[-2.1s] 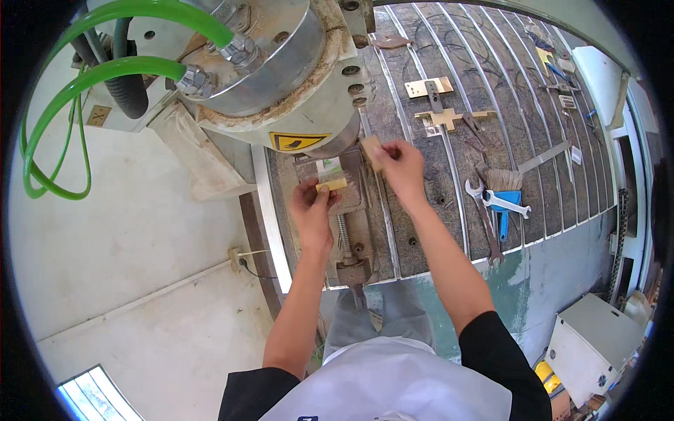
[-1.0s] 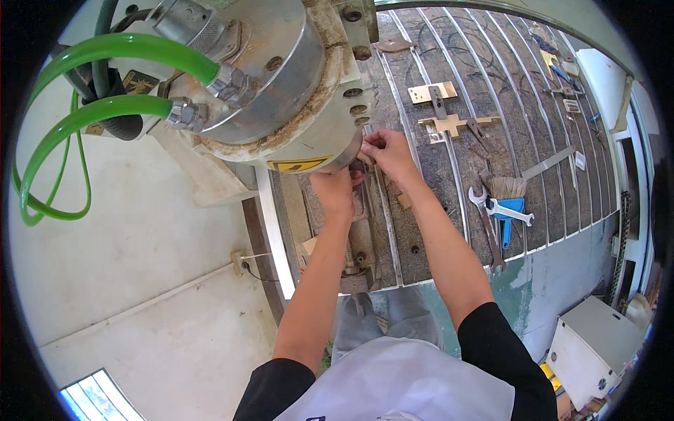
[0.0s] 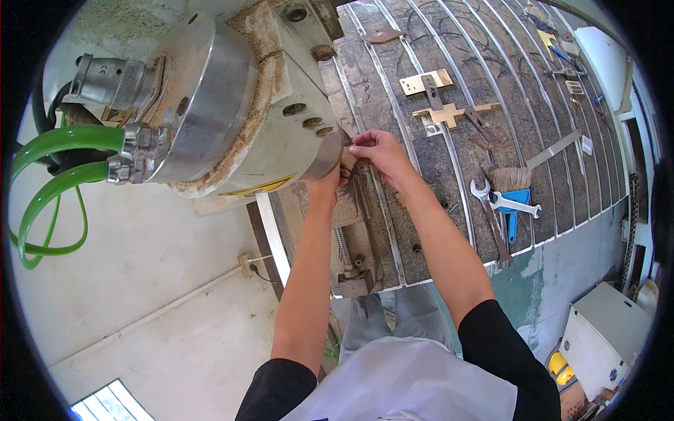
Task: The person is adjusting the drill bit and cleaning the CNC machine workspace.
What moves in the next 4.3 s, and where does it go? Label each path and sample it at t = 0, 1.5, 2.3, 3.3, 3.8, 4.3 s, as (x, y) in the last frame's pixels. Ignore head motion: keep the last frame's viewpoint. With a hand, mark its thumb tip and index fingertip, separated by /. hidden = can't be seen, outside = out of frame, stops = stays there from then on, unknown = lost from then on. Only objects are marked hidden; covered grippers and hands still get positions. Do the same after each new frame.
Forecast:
small tan wooden block: (349, 158) hidden hidden (350, 145) (346, 144) (349, 130)
left hand: (340, 151)/(337, 154) (346, 152)/(337, 154) (338, 171)/(338, 154) (324, 291)/(313, 282) (415, 296)/(410, 286) (474, 252)/(471, 244)
right hand: (352, 149)/(353, 144) (351, 155)/(363, 139) (346, 151)/(365, 137) (351, 140)/(374, 126) (349, 137)/(372, 124) (353, 127)/(367, 119)

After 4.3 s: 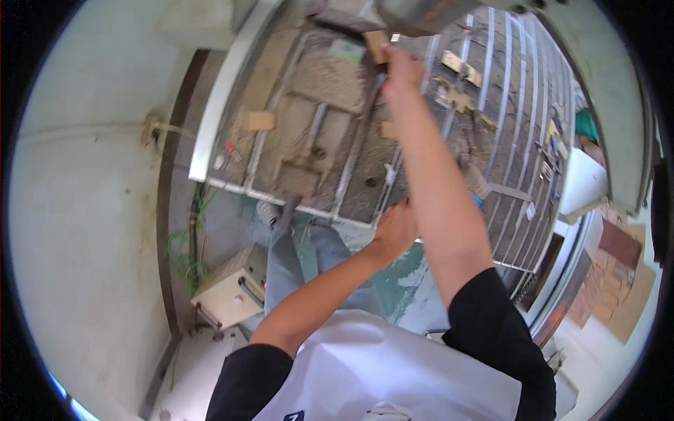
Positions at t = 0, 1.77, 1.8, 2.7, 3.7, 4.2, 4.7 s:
small tan wooden block: (377, 46) (370, 52) (370, 52) (367, 56) stops
silver open-ended wrench: hidden (244, 249) (244, 249) (248, 221) (281, 263) (324, 244) (310, 224)
vise screw with sliding jaw: (315, 128) (315, 128) (315, 128) (307, 140) (319, 134) (307, 138) (296, 142)
left hand: (414, 222)/(414, 213) (222, 274)/(224, 255) (225, 273)/(227, 254) (240, 225)/(239, 217) (283, 265)/(290, 252) (342, 268)/(345, 254) (328, 237)/(326, 232)

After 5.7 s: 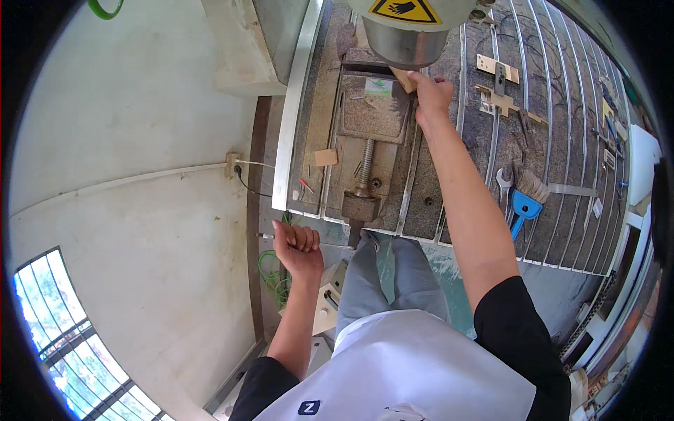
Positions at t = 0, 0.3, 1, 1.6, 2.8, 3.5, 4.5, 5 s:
small tan wooden block: (403, 79) (407, 77) (398, 84) (399, 87) (406, 80) (500, 202) stops
silver open-ended wrench: (311, 242) (310, 240) (319, 248) (319, 242) (322, 242) (317, 240) (400, 271) (393, 265)
left hand: (272, 222)/(291, 242) (268, 226)/(294, 243) (279, 241)/(302, 255) (297, 232)/(306, 250) (339, 240)/(328, 251) (327, 234)/(318, 246) (340, 220)/(344, 192) (335, 215)/(338, 194)
right hand: (410, 72)/(434, 76) (412, 71)/(435, 75) (405, 75)/(427, 80) (408, 76)/(430, 82) (414, 78)/(436, 80) (516, 199)/(527, 199) (420, 294)/(422, 292) (415, 284)/(415, 282)

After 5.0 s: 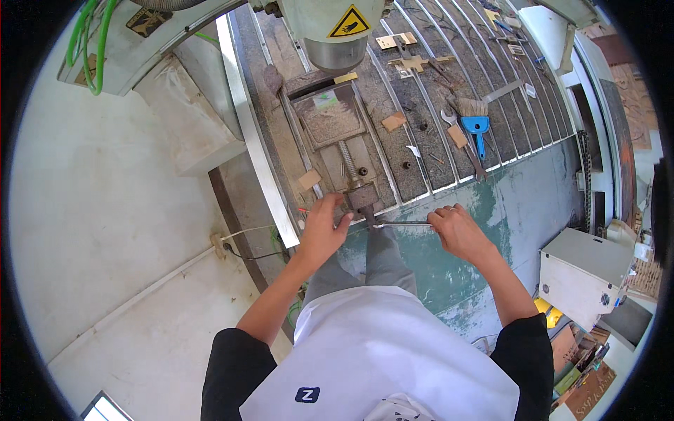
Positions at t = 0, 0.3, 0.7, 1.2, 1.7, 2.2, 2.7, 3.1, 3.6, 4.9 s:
silver open-ended wrench: (414, 223) (413, 219) (405, 219) (405, 222) (404, 218) (406, 219) (475, 145) (503, 126) stops
blue-handled brush: (475, 124) (475, 124) (475, 124) (475, 124) (475, 124) (475, 124) (475, 124) (475, 124) (471, 122) (340, 87)
left hand: (347, 215)/(339, 197) (384, 229)/(381, 211) (426, 227)/(420, 223) (423, 223)/(420, 221) (416, 220)/(413, 220) (413, 225)/(409, 222) (398, 233)/(387, 217) (384, 317)/(374, 316) (430, 332)/(418, 337) (374, 299)/(361, 300)
right hand: (439, 227)/(438, 225) (439, 222)/(434, 218) (431, 219)/(434, 217) (427, 219)/(432, 216) (425, 220)/(428, 217) (418, 223)/(421, 218) (474, 165)/(479, 170) (496, 135)/(501, 140) (472, 135)/(476, 132) (387, 116)/(391, 108)

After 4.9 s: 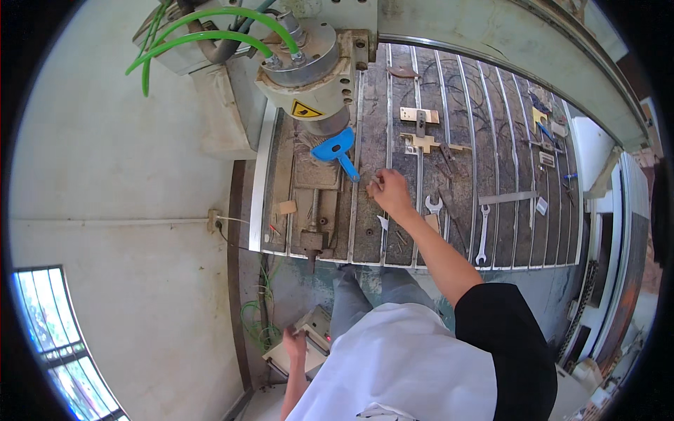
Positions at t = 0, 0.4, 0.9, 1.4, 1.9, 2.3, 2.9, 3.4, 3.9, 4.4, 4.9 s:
blue-handled brush: (334, 146) (341, 146) (455, 197) stops
dark round collet nut: (369, 232) (369, 232) (369, 232) (370, 234) (391, 238) (363, 236) (373, 221) (369, 229) (366, 237) stops
dark round collet nut: (398, 206) (398, 206) (398, 206) (399, 207) (408, 213) (410, 211) (400, 204) (391, 198) (392, 258) (387, 271) (374, 260)
left hand: (302, 329)/(292, 324) (263, 255)/(257, 244) (357, 250)/(359, 241) (371, 242)/(371, 231) (381, 240)/(392, 233) (363, 244)/(360, 237) (372, 229)/(371, 215) (367, 240)/(362, 228) (380, 270)/(383, 251) (380, 279)/(381, 265) (374, 264)/(365, 254)
right hand: (367, 185)/(376, 178) (356, 180)/(364, 173) (436, 215)/(444, 213) (396, 212)/(401, 199) (413, 208)/(407, 209) (405, 210)/(404, 206) (378, 216)/(381, 210) (386, 205)/(392, 198) (389, 266)/(390, 250) (382, 274)/(381, 266) (394, 232)/(396, 228)

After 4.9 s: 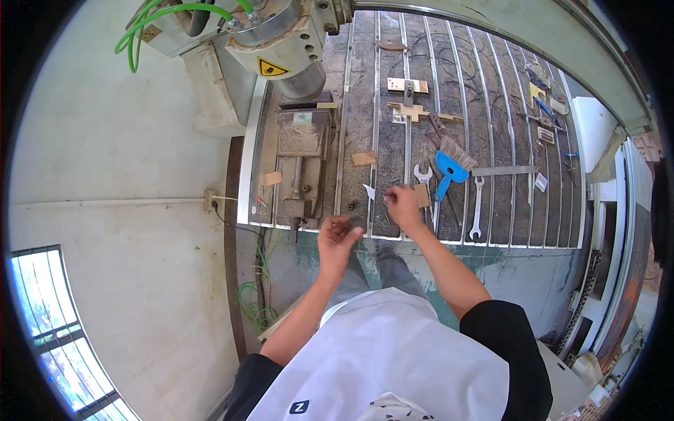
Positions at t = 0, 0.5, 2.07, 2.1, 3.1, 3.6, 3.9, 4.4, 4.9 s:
dark round collet nut: (356, 223) (343, 219) (369, 215) (368, 216) (354, 207) (335, 196) (352, 208) (366, 216) (322, 188)
thin metal drill bit: hidden hidden (380, 216) (380, 216) (366, 208) (361, 207) (357, 207) (351, 206) hidden
left hand: (358, 230)/(348, 219) (327, 218)/(330, 222) (368, 220)/(362, 210) (367, 219)/(363, 210) (351, 209)/(348, 205) (339, 205)/(325, 185) (350, 217)/(349, 196) (355, 229)/(357, 212) (315, 193)/(311, 181)
right hand: (384, 202)/(386, 198) (391, 192)/(390, 186) (381, 226)/(381, 213) (381, 226)/(381, 213) (370, 214)/(368, 202) (369, 207)/(364, 198) (353, 212)/(349, 204) (359, 228)/(351, 208) (373, 201)/(366, 196)

